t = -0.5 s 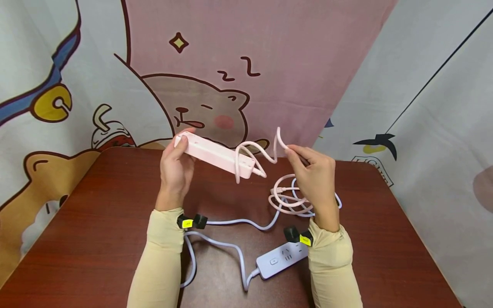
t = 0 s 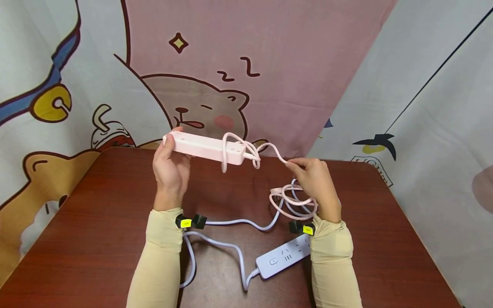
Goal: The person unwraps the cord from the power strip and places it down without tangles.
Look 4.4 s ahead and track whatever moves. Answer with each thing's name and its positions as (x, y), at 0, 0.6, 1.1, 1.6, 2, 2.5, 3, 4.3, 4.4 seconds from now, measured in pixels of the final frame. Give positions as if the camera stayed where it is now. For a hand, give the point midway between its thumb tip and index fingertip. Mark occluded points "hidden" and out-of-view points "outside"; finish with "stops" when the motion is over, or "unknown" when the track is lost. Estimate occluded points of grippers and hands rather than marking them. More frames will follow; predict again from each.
pink power strip with cord: (206, 148) (202, 142) (202, 142) (205, 142) (203, 139) (203, 137) (205, 137) (212, 154) (212, 156)
left hand: (180, 131) (172, 132) (175, 131) (178, 130) (175, 129) (178, 128) (183, 128) (193, 137) (193, 138)
right hand: (292, 164) (295, 187) (272, 164) (254, 164) (251, 170) (251, 184) (254, 170) (299, 143) (301, 143)

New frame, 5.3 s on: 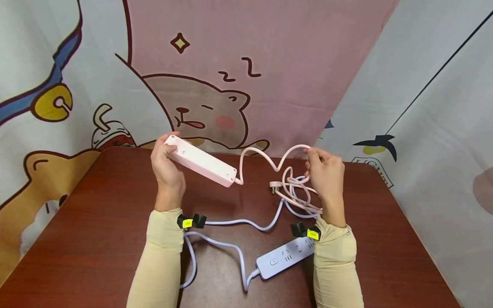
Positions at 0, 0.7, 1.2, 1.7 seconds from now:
pink power strip with cord: (201, 161) (190, 166) (189, 173) (190, 175)
left hand: (181, 142) (172, 147) (173, 157) (174, 160)
right hand: (313, 150) (302, 167) (293, 176) (276, 177)

